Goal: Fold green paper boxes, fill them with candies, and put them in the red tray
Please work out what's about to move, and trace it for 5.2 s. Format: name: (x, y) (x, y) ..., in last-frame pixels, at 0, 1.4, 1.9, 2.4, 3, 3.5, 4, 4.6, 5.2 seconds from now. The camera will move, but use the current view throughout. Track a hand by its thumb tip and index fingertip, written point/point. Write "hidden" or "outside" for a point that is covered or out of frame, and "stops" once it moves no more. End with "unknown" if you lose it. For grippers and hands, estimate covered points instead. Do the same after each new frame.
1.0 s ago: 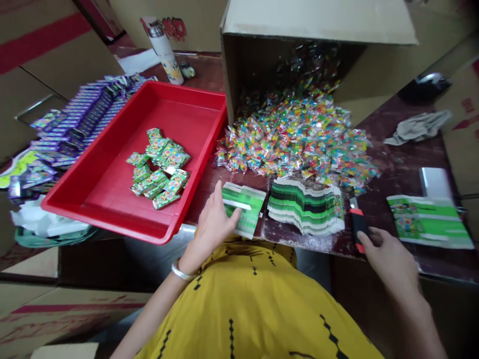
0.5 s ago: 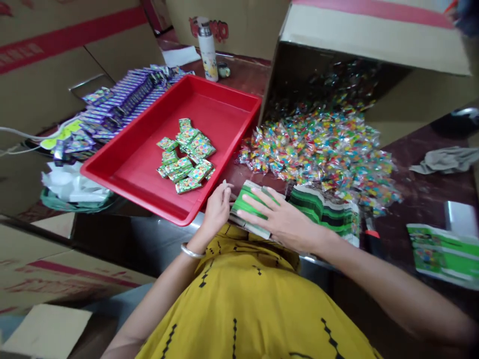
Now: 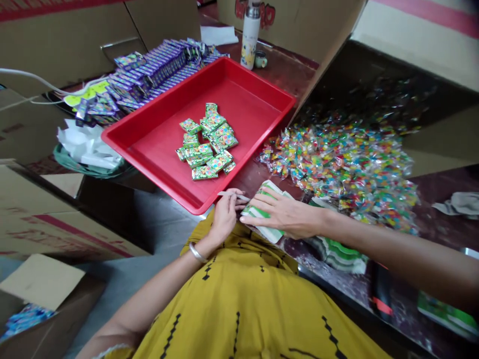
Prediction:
stack of flat green paper boxes: (267, 211) (263, 207) (265, 207) (272, 209) (272, 203) (271, 202) stops
right hand: (279, 225)/(244, 221) (303, 265)/(299, 247) (280, 253)/(280, 247) (284, 249)/(283, 237) (294, 247)/(297, 229) (291, 246)/(291, 234) (286, 244)/(294, 225) (283, 235)/(286, 220) (296, 231)/(287, 240)

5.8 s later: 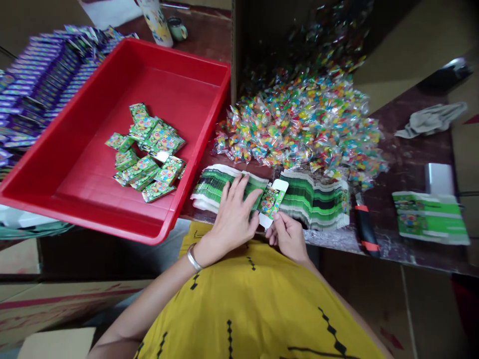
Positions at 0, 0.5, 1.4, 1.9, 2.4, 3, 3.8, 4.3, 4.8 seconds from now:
stack of flat green paper boxes: (232, 194) (232, 194) (238, 196) (245, 201) (256, 199) (270, 196) (284, 194) stops
left hand: (254, 212)/(263, 193) (254, 212)/(262, 193) (225, 183)/(201, 167) (226, 189)/(226, 180) (240, 202)/(236, 183) (253, 201)/(235, 178) (269, 191)/(259, 176) (264, 191)/(253, 176) (269, 201)/(264, 181)
right hand: (274, 215)/(271, 230) (275, 216)/(272, 232) (265, 213)/(266, 198) (275, 212)/(274, 198) (268, 216)/(278, 196) (279, 212)/(292, 194) (310, 206)/(323, 188) (281, 212)/(287, 184) (273, 209)/(281, 182)

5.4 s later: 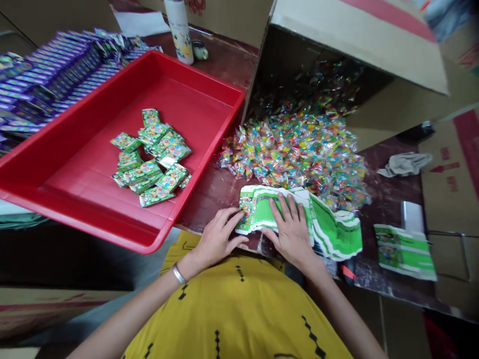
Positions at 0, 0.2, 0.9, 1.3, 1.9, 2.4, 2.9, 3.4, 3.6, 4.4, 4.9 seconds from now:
stack of flat green paper boxes: (274, 212) (269, 212) (270, 226) stops
small green paper box: (246, 208) (246, 208) (243, 207) (243, 208) (239, 212) (242, 201) (249, 211) (244, 212) (246, 213) (242, 214) (226, 196)
left hand: (246, 239)/(246, 215) (244, 236)/(245, 214) (239, 231)/(240, 212) (240, 235)/(237, 209) (237, 217)/(252, 209) (243, 205)/(247, 198) (250, 213)/(248, 195) (244, 214)/(236, 197) (245, 215)/(241, 191) (239, 211)/(231, 204) (221, 207)/(221, 195)

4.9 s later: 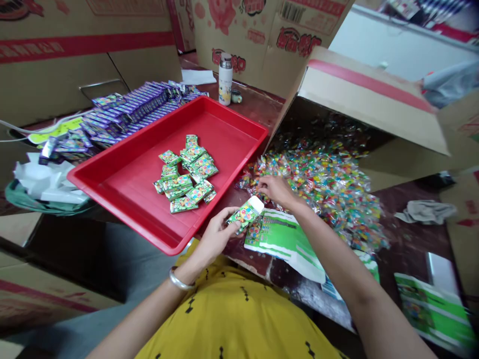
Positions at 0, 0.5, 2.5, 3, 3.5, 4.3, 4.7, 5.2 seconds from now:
small green paper box: (245, 214) (255, 211) (227, 195) (190, 185) stops
small green paper box: (255, 231) (255, 231) (255, 231) (255, 224) (257, 224) (263, 234) (266, 235) (260, 218)
clear packet of colorful candies: (255, 189) (262, 200) hidden hidden hidden hidden hidden hidden
left hand: (243, 223)/(242, 212) (252, 223)/(252, 213) (229, 201)/(228, 182) (252, 248)/(251, 211) (249, 245)/(249, 210) (264, 246)/(270, 222) (264, 252)/(272, 235) (258, 223)/(255, 212)
right hand: (260, 189)/(259, 190) (264, 196)/(267, 198) (276, 196)/(268, 194) (257, 211)/(257, 211) (262, 209)/(256, 201) (263, 237)/(265, 225) (271, 248)/(269, 241) (264, 218)/(269, 232)

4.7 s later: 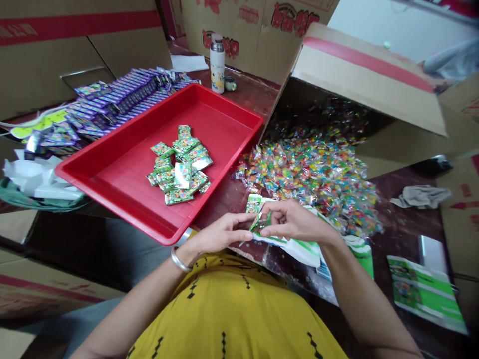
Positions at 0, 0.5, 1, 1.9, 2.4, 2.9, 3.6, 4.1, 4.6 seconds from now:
small green paper box: (259, 221) (252, 205) (253, 215) (247, 219) (247, 224) (242, 208) (247, 206) (250, 209) (250, 213)
clear packet of colorful candies: hidden hidden hidden hidden (238, 174) (243, 172) (251, 191) hidden hidden
left hand: (257, 239)/(266, 222) (251, 210)/(249, 200) (249, 216)/(253, 202) (245, 215)/(250, 197) (241, 215)/(232, 206) (239, 218)/(237, 208) (246, 214)/(245, 206) (252, 215)/(250, 198) (248, 214)/(240, 197)
right hand: (264, 234)/(262, 228) (258, 205)/(263, 220) (259, 202)/(257, 205) (252, 203)/(254, 207) (241, 180)/(242, 171) (244, 176)/(244, 168) (252, 189)/(256, 188) (253, 206)/(254, 200) (250, 201)/(256, 199)

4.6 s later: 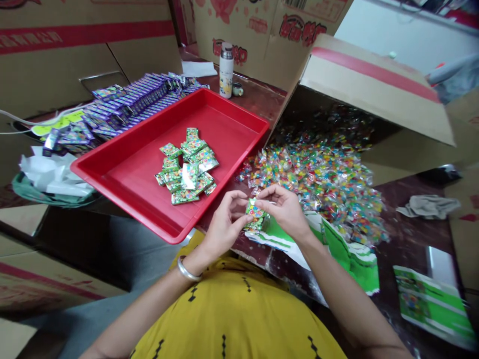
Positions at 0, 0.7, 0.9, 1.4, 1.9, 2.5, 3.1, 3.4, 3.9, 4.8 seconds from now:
small green paper box: (255, 215) (248, 215) (221, 191) (177, 171) stops
small green paper box: (258, 206) (258, 206) (258, 206) (256, 215) (259, 212) (255, 227) (257, 214) (254, 220) (252, 219) (245, 217)
left hand: (254, 216)/(247, 199) (248, 214)/(247, 200) (220, 190)/(218, 176) (255, 236)/(252, 209) (264, 232)/(256, 203) (261, 234)/(270, 219) (255, 220)/(245, 194) (254, 221)/(255, 207) (251, 220)/(249, 200) (240, 216)/(232, 206)
right hand: (256, 204)/(262, 201) (245, 232)/(244, 200) (247, 205)/(251, 173) (259, 202)/(260, 200) (265, 196)/(265, 201) (259, 232)/(263, 224) (261, 205)/(269, 194) (260, 206)/(263, 210) (256, 203)/(262, 204) (256, 192)/(260, 186)

